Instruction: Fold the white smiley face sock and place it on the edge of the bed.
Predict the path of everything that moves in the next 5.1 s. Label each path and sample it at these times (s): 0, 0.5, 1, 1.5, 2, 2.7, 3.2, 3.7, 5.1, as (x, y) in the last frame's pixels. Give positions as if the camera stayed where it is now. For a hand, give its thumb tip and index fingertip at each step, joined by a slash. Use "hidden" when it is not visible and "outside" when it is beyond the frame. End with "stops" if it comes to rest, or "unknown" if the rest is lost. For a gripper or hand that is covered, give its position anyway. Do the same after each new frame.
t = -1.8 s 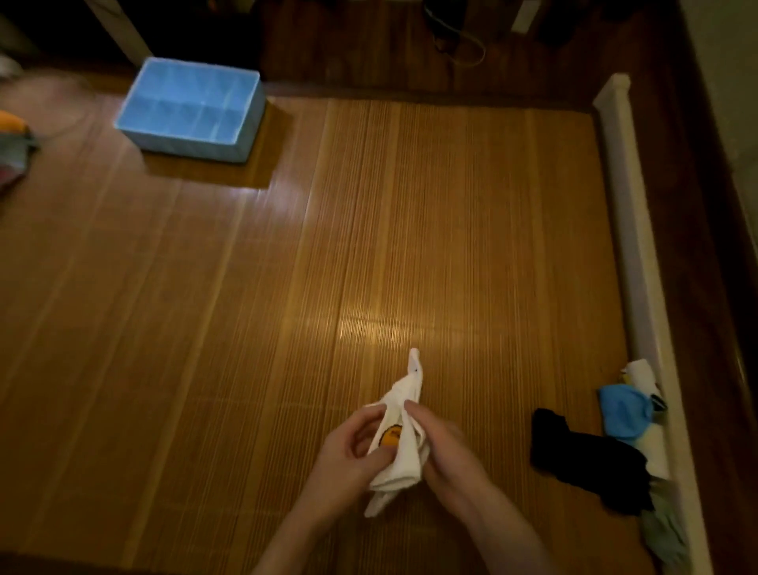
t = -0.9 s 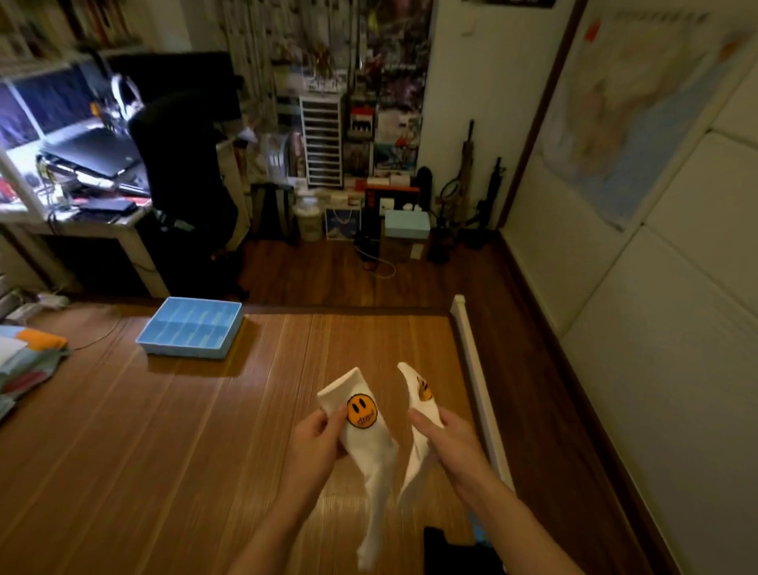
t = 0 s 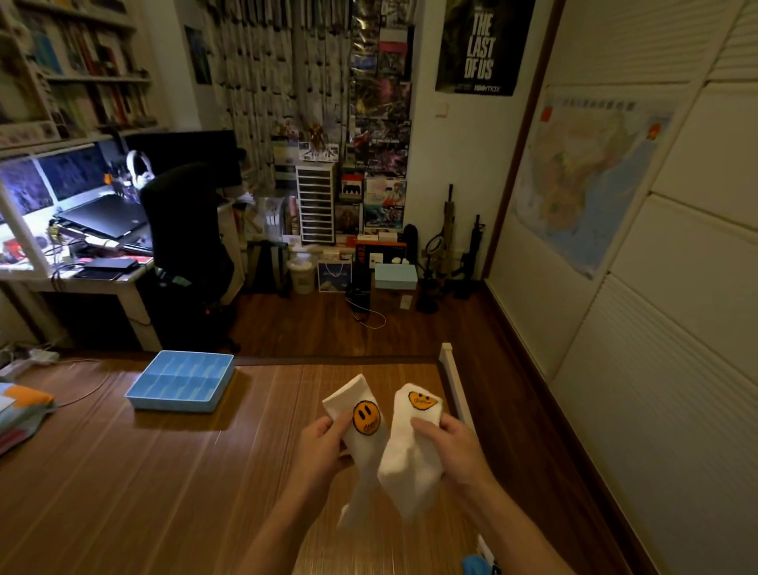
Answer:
white smiley face socks: (388, 448) (382, 435) (406, 449) (401, 423) (399, 431) (404, 450) (407, 443) (437, 411) (407, 442)
left hand: (351, 414)/(364, 420) (371, 409)/(391, 411) (373, 408)/(389, 406) (399, 410)/(419, 403) (399, 409)/(422, 411) (395, 395)/(414, 406) (405, 406)/(416, 401) (420, 438)/(409, 386) (403, 446)/(416, 444)
right hand: (411, 423)/(408, 415) (395, 452)/(397, 404) (448, 402)/(446, 426) (403, 428)/(397, 414) (410, 418)/(418, 392) (386, 437)/(386, 400) (419, 376)/(412, 372) (478, 325)/(469, 328) (410, 451)/(402, 424)

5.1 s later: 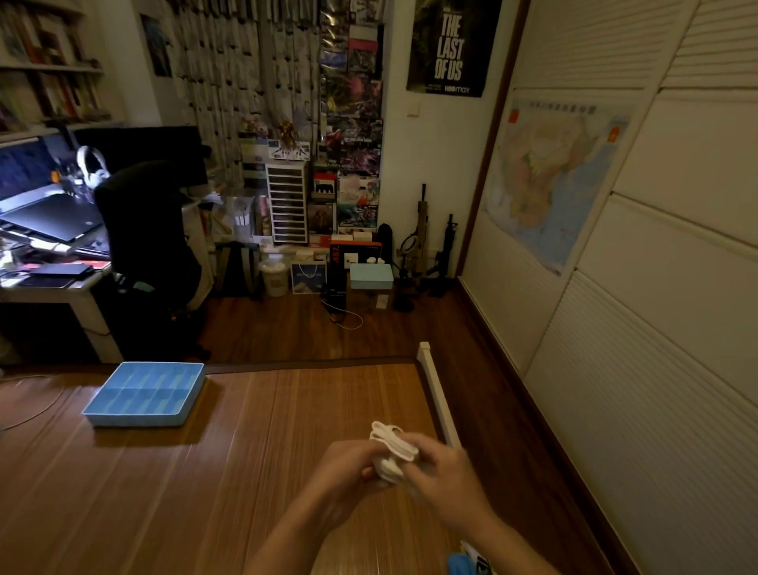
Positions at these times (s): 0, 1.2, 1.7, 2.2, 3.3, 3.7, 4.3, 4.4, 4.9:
white smiley face socks: (393, 451) (405, 468) (399, 450) (389, 445) (414, 453) (417, 463) stops
left hand: (390, 455)/(402, 452) (400, 443)/(410, 437) (394, 420)/(399, 418) (408, 435)/(412, 444) (404, 497)/(425, 436) (405, 506)/(427, 453) (407, 487)/(437, 444) (407, 486)/(438, 438) (417, 463)/(431, 429)
right hand: (397, 460)/(388, 433) (417, 410)/(410, 407) (427, 402)/(416, 382) (412, 398)/(406, 365) (414, 391)/(410, 403) (404, 399)/(402, 401) (408, 411)/(398, 399) (409, 409)/(400, 397) (402, 420)/(404, 399)

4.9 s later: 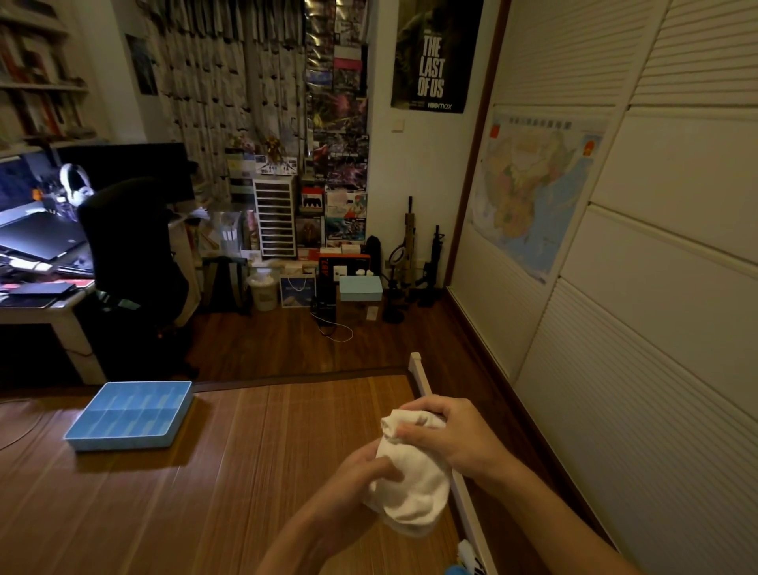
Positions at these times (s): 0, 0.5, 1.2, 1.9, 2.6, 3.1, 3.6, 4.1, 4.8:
white smiley face socks: (412, 469) (403, 463) (405, 456) (398, 462) (403, 457) (401, 453) (402, 451) (400, 443) (400, 430)
left hand: (411, 471)/(424, 437) (391, 414)/(399, 413) (390, 421)/(395, 403) (396, 427)/(384, 416) (393, 424)/(397, 402) (388, 426)/(395, 401) (391, 426)/(405, 417) (390, 427)/(397, 396) (391, 425)/(391, 383)
right hand: (396, 429)/(396, 409) (385, 427)/(383, 402) (405, 414)/(403, 400) (413, 416)/(402, 418) (406, 433)/(408, 409) (414, 416)/(404, 407) (405, 427)/(400, 404) (409, 419)/(403, 401) (405, 421)/(403, 394)

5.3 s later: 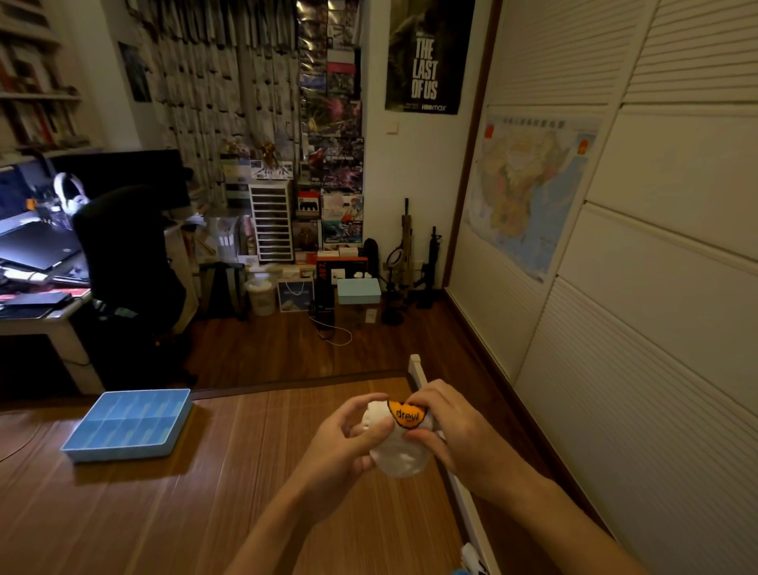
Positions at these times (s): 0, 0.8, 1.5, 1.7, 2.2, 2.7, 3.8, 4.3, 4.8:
white smiley face socks: (399, 433) (403, 432) (411, 443) (407, 449) (405, 456) (403, 464) (425, 456) (400, 460) (361, 433)
left hand: (391, 424)/(390, 396) (403, 442)/(399, 387) (409, 452)/(413, 421) (407, 458)/(411, 423) (413, 460)/(411, 422) (410, 449)/(407, 439) (416, 471)/(395, 418) (431, 454)/(427, 453) (373, 415)/(380, 414)
right hand: (407, 429)/(403, 404) (400, 461)/(385, 406) (408, 443)/(406, 428) (408, 479)/(409, 453) (401, 470)/(407, 444) (394, 459)/(393, 434) (396, 483)/(400, 475) (374, 475)/(370, 476) (376, 452)/(395, 424)

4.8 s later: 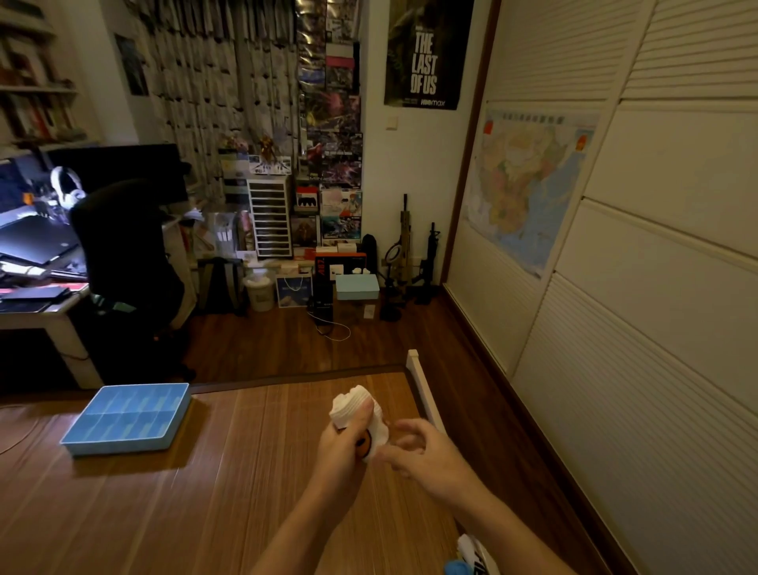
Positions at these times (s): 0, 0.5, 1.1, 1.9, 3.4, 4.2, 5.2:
white smiley face socks: (359, 423) (363, 426) (390, 487) outside outside outside (441, 564)
left hand: (370, 405)/(378, 405) (388, 419)/(397, 414) (413, 474)/(412, 480) outside outside outside (468, 573)/outside
right hand: (374, 442)/(392, 415) (377, 444)/(377, 412) (437, 497)/(429, 476) outside outside outside outside/(453, 574)

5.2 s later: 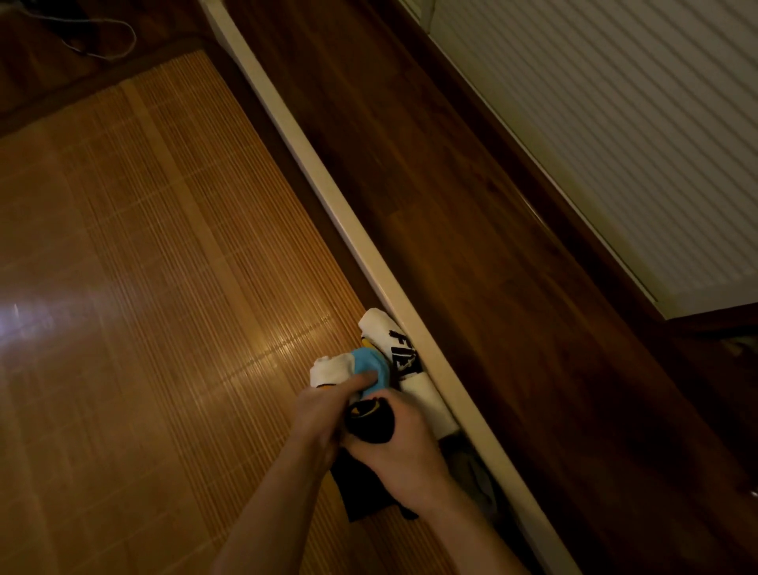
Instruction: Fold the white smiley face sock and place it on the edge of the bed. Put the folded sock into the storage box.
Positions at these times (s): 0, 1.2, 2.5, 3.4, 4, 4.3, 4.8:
white smiley face socks: (332, 379) (208, 456) hidden hidden hidden hidden hidden
rolled black socks: (370, 423) (365, 356) hidden hidden hidden hidden hidden
blue socks: (371, 370) (255, 441) hidden hidden hidden hidden hidden
white FILA socks with yellow part: (390, 343) (374, 332) hidden hidden hidden hidden outside
left hand: (379, 380)/(362, 378) (245, 443)/(246, 416) unknown
right hand: (338, 436)/(349, 402) (361, 362)/(386, 327) unknown

